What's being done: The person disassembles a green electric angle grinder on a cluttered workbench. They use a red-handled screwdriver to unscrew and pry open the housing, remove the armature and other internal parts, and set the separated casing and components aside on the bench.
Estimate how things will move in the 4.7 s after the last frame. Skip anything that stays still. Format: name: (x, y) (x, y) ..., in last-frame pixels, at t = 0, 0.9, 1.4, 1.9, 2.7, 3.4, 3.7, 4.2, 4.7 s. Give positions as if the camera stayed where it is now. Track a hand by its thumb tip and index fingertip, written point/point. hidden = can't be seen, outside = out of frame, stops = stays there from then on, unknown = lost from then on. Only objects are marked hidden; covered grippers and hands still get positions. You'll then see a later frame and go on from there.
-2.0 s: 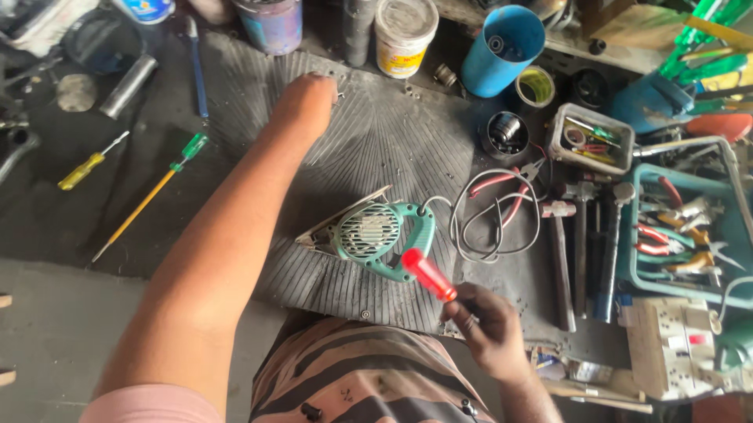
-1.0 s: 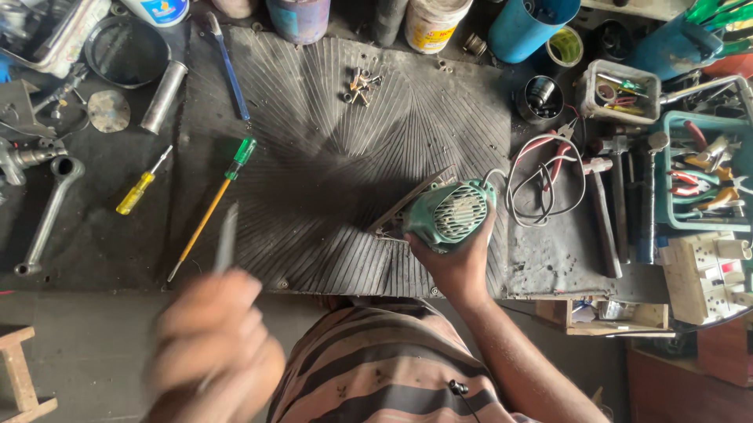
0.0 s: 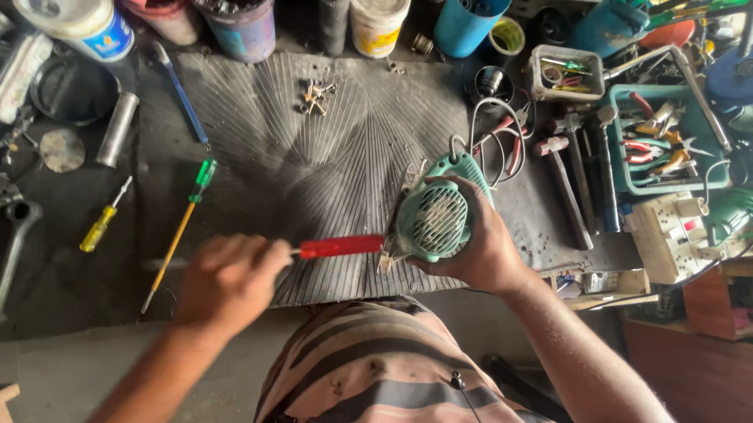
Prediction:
red-handled screwdriver: (282, 251) (312, 220) stops
green grinder motor housing with cord: (435, 219) (574, 202) (486, 230) (455, 241) (449, 238) (454, 233) stops
green handle casing with metal gearbox and base plate: (398, 223) (435, 196) (329, 243) (260, 193) (263, 105) (294, 94) stops
motor armature with fan: hidden (533, 216) (509, 211) (453, 236) (455, 230) stops
green-handled screwdriver with yellow shaft: (181, 230) (181, 230) (181, 230) (170, 267) (141, 222) stops
left hand: (275, 263)/(281, 256) (416, 232)/(393, 205) (297, 272)/(277, 289) (216, 188)/(194, 193) (225, 106)/(216, 114) (438, 228)/(438, 205) (452, 242)/(453, 219) stops
right hand: (415, 266)/(448, 175) (617, 218)/(578, 167) (532, 198)/(494, 196) (497, 210)/(467, 233) (472, 251)/(468, 200) (472, 246)/(469, 195) stops

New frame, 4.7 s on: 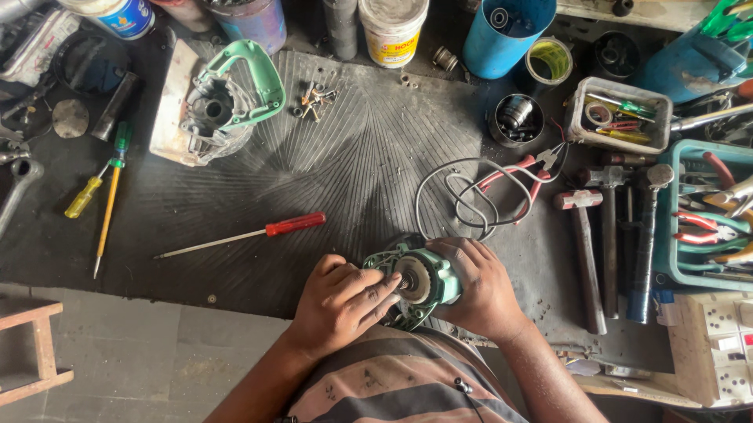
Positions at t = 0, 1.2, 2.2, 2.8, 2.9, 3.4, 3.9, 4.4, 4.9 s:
red-handled screwdriver: (252, 233) (252, 233) (252, 233) (252, 233) (252, 233) (252, 233) (252, 233) (267, 232) (378, 322)
left hand: (393, 297)/(397, 277) (246, 135)/(194, 107) (261, 98)/(198, 107) (348, 181)/(338, 162) (405, 274)/(400, 234) (410, 315)/(421, 264) (420, 312)/(422, 269) (303, 239)/(289, 218) (410, 374)/(407, 321)

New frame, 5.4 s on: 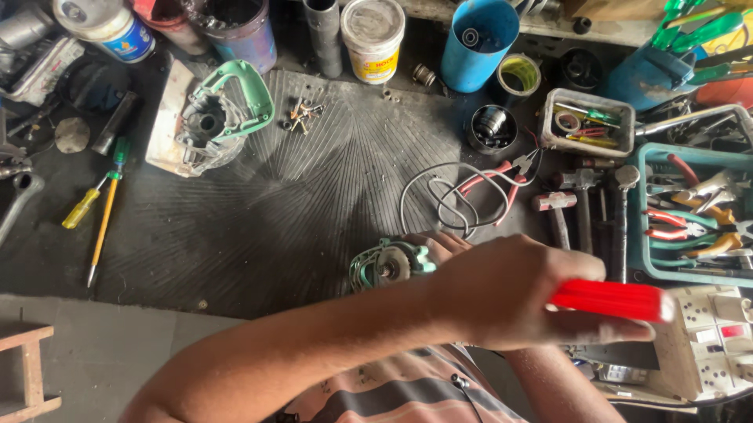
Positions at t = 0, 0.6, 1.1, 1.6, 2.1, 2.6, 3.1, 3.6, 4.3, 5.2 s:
red-handled screwdriver: (541, 291) (513, 336) (279, 227) (296, 235) stops
green grinder motor housing with cord: (394, 268) (394, 271) (393, 269) (402, 270) (390, 269) (392, 268) (406, 277) (406, 287) (396, 280) (397, 279)
motor armature with fan: (392, 267) (386, 268) (387, 266) (387, 269) (301, 164) (335, 122) stops
gray plastic baffle ring: hidden hidden hidden hidden (394, 261) (398, 262) (404, 272) (400, 282) (396, 279) (394, 276)
left hand: (618, 348)/(571, 313) (549, 400)/(561, 343) (325, 219)/(328, 185) (382, 286)/(392, 236) (313, 184)/(295, 147) (337, 161)/(335, 124) (390, 273)/(377, 247) (383, 270)/(388, 234) (398, 310)/(412, 300) (361, 284)/(390, 262)
right hand: (422, 294)/(409, 241) (417, 296)/(405, 240) (412, 290)/(402, 235) (409, 291)/(404, 235) (411, 289)/(401, 233) (411, 289)/(406, 234) (409, 294)/(413, 244) stops

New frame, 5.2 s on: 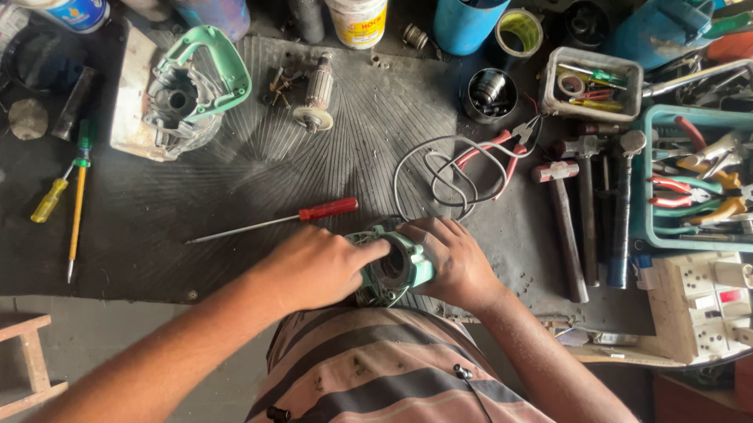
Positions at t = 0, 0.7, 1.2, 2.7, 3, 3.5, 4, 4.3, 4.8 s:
green grinder motor housing with cord: (394, 263) (395, 267) (399, 265) (378, 256) (386, 257) (354, 254) (334, 270) (333, 286) (358, 258)
gray plastic baffle ring: (391, 261) (391, 262) (391, 263) (382, 261) (379, 268) (357, 268) (347, 285) (341, 301) (361, 268)
left hand: (357, 270)/(386, 246) (364, 255)/(369, 256) (372, 269)/(379, 258) (379, 292)/(390, 279) (357, 267)/(377, 261) (294, 266)/(350, 266) (346, 289)/(334, 307) (333, 314)/(310, 327) (367, 307)/(367, 284)
right hand: (407, 282)/(401, 229) (406, 285)/(401, 233) (404, 280)/(404, 229) (398, 279)/(398, 228) (420, 307)/(394, 232) (377, 278)/(379, 233) (363, 281)/(362, 250) (361, 302)/(362, 268) (368, 302)/(385, 230)

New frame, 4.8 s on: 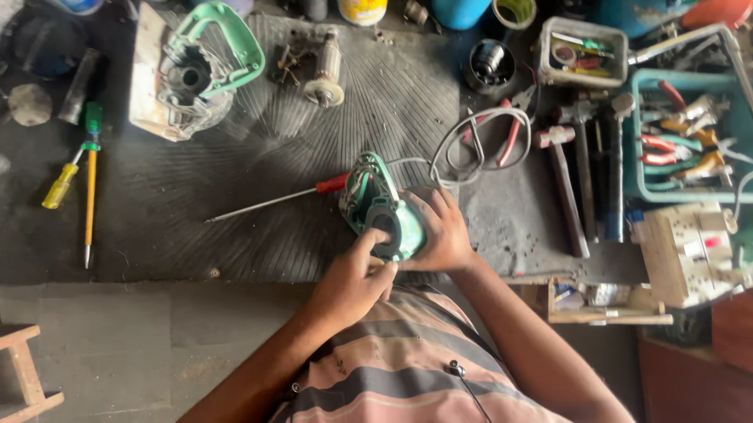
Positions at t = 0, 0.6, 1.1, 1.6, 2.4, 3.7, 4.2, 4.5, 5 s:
red-handled screwdriver: (300, 193) (286, 197) (312, 270) (365, 292) (356, 306) (288, 234) (335, 229) (332, 223) (337, 223)
green grinder motor housing with cord: (386, 217) (421, 221) (431, 221) (434, 228) (430, 229) (424, 227) (418, 231) (420, 234) (425, 227)
gray plastic baffle ring: (384, 231) (440, 231) (448, 233) (450, 241) (445, 242) (451, 233) (444, 240) stops
left hand: (398, 263)/(395, 243) (302, 190)/(299, 187) (302, 323)/(318, 269) (325, 329)/(363, 276) (358, 310)/(347, 292) (304, 251)/(294, 256) (378, 247)/(360, 229) (380, 248)/(365, 229) (386, 241)/(377, 225)
right hand: (392, 263)/(406, 193) (439, 271)/(442, 180) (452, 278)/(445, 194) (471, 274)/(447, 205) (484, 235)/(418, 224) (487, 261)/(475, 223) (461, 273)/(456, 250) (461, 274)/(455, 256) (452, 270)/(448, 250)

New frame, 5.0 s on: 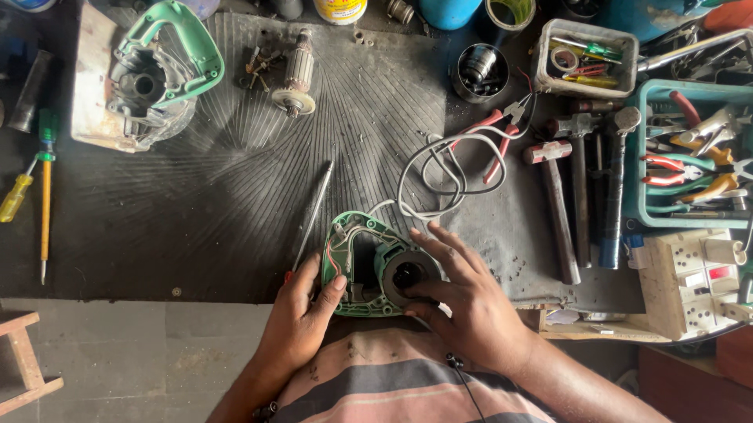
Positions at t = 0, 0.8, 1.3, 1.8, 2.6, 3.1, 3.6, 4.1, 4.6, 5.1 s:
red-handled screwdriver: (302, 244) (303, 242) (303, 243) (309, 234) (314, 239) (320, 229) (314, 228) (294, 224) (295, 229) (274, 246)
green grinder motor housing with cord: (379, 270) (379, 271) (379, 267) (374, 256) (411, 263) (390, 253) (375, 261) (348, 259) (337, 284) (315, 304)
gray plastic baffle ring: (409, 277) (411, 284) (492, 207) (469, 260) (440, 233) (458, 219) (396, 119) (352, 114) stops
left hand: (343, 276)/(339, 254) (345, 280)/(339, 252) (341, 277)/(335, 250) (327, 261)/(332, 249) (387, 312)/(360, 262) (344, 275)/(335, 243) (329, 273)/(330, 239) (321, 281)/(292, 238) (322, 272)/(301, 231) (314, 286)/(299, 254)
right hand: (411, 314)/(410, 291) (426, 304)/(422, 287) (492, 224)/(497, 218) (446, 268)/(468, 259) (439, 269)/(432, 240) (467, 231)/(463, 209) (410, 110)/(410, 88) (342, 175)/(330, 155) (337, 264)/(328, 255) (314, 279)/(328, 260)

